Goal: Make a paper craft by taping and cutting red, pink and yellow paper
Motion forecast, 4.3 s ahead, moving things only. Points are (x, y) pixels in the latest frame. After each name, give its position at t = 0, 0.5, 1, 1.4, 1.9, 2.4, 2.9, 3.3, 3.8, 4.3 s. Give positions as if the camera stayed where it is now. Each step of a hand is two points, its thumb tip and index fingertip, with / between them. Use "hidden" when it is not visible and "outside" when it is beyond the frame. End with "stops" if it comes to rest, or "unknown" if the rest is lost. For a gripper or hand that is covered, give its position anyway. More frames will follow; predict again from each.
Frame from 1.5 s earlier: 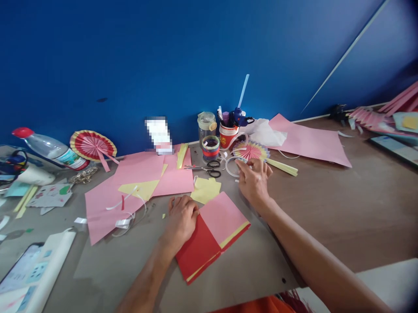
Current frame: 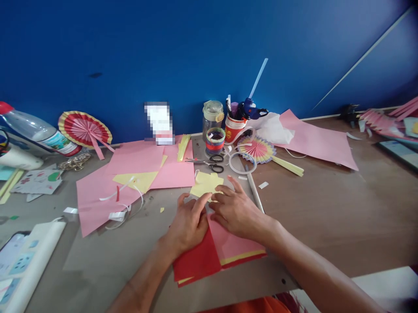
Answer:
layered red, pink and yellow paper: (216, 245) (218, 240) (217, 223) (219, 222) (219, 222) (219, 224) (212, 219) (210, 219) (216, 221) (213, 215)
left hand: (202, 214)/(213, 194) (187, 199)/(187, 182) (184, 199)/(181, 205) (183, 197)/(180, 206) (185, 200)/(179, 206) (185, 198)/(182, 203) (183, 199)/(183, 203) (182, 200)/(183, 200) (182, 197)/(186, 196) (183, 192)/(181, 199)
right hand: (212, 213)/(213, 210) (216, 210)/(216, 215) (222, 197)/(220, 204) (223, 197)/(221, 203) (223, 196)/(223, 204) (215, 218)/(207, 209) (207, 246)/(198, 235) (210, 237)/(201, 236) (212, 194)/(211, 195) (219, 196)/(211, 184)

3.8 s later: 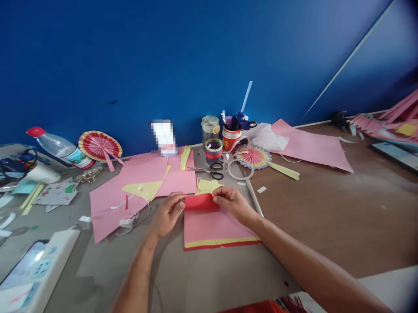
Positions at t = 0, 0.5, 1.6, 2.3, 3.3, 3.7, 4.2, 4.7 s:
left hand: (185, 202)/(189, 201) (186, 198)/(184, 205) (196, 204)/(195, 200) (197, 203)/(195, 204) (200, 205)/(196, 205) (199, 203)/(198, 205) (190, 202)/(196, 204) (193, 203)/(195, 195)
right hand: (212, 199)/(212, 199) (218, 200)/(211, 189) (216, 204)/(213, 197) (214, 202)/(210, 182) (214, 198)/(214, 182) (213, 202)/(215, 178) (220, 198)/(218, 174) (221, 199)/(217, 175)

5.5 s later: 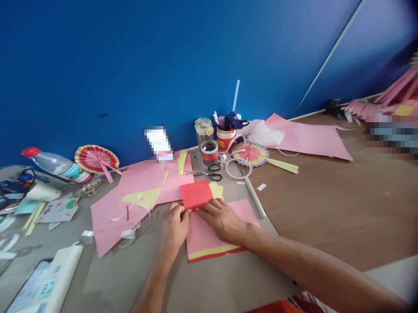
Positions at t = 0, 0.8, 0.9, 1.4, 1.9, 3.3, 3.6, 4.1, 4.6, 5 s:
layered red, pink and yellow paper: (212, 229) (212, 226) (213, 226) (217, 228) (226, 226) (219, 254) stops
slim utility knife: (255, 198) (255, 198) (255, 198) (251, 191) (271, 197) (230, 214) (241, 239) (236, 239) (231, 239) (231, 240)
left hand: (188, 210)/(187, 216) (185, 211)/(184, 217) (184, 210)/(183, 217) (185, 212)/(182, 223) (216, 230)/(214, 209) (207, 256)/(206, 232) (206, 233)/(204, 212) (207, 236)/(203, 214) stops
right hand: (207, 218)/(196, 212) (218, 207)/(217, 212) (221, 201)/(217, 203) (251, 199)/(250, 189) (287, 206)/(272, 198) (241, 222)/(231, 213) (258, 247)/(244, 239) unknown

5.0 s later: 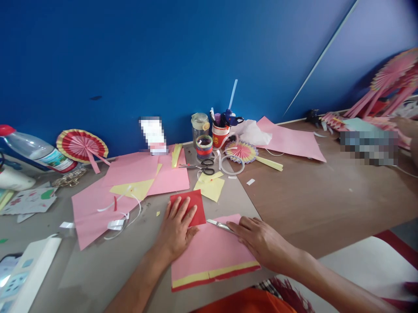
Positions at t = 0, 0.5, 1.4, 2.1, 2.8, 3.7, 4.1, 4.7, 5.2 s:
slim utility knife: (223, 226) (221, 225) (219, 226) (217, 226) (214, 227) (211, 229) (208, 229) (205, 230) (203, 230)
right hand: (244, 236)/(221, 222) (243, 236)/(220, 222) (239, 231)/(223, 223) (234, 229)/(219, 223) (232, 230)/(216, 224) (228, 231)/(213, 225) (225, 232)/(210, 227) (220, 233)/(207, 228) (219, 234)/(206, 228)

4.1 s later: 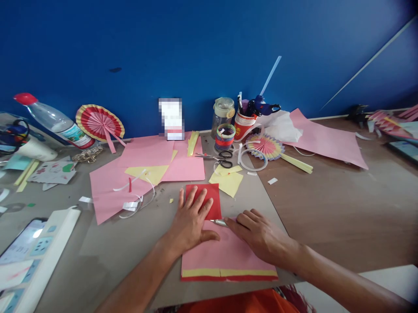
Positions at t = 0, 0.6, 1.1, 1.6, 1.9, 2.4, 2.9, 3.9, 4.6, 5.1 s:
layered red, pink and yellow paper: (223, 242) (223, 243) (224, 242) (223, 244) (221, 244) (220, 247) (221, 250) hidden (220, 249) (220, 249)
left hand: (221, 241)/(212, 199) (222, 243)/(213, 200) (214, 245)/(210, 201) (203, 253)/(209, 210) (202, 253)/(209, 211) (201, 255)/(207, 211) (198, 257)/(205, 212) unknown

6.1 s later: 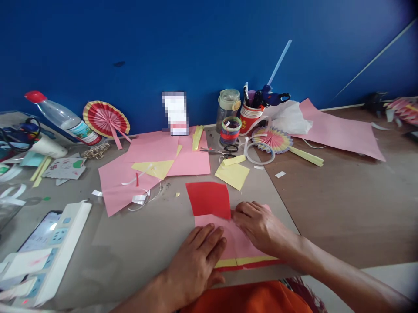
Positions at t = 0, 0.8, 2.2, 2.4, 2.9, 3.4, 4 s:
layered red, pink and yellow paper: (229, 235) (235, 245) (239, 243) (240, 243) (237, 237) stops
slim utility knife: (233, 215) (221, 216) (222, 215) (222, 215) (233, 211) (232, 211) (227, 216)
left hand: (227, 281)/(227, 242) (196, 233)/(194, 212) (197, 251)/(214, 242) (196, 250)/(212, 241) (193, 220)/(177, 199) (204, 233)/(211, 209) (212, 236)/(202, 203)
right hand: (240, 219)/(232, 221) (238, 218)/(227, 216) (239, 211)/(226, 213) (239, 209)/(226, 213) (242, 211)/(233, 218) (239, 211)/(237, 217) (241, 211)/(232, 214)

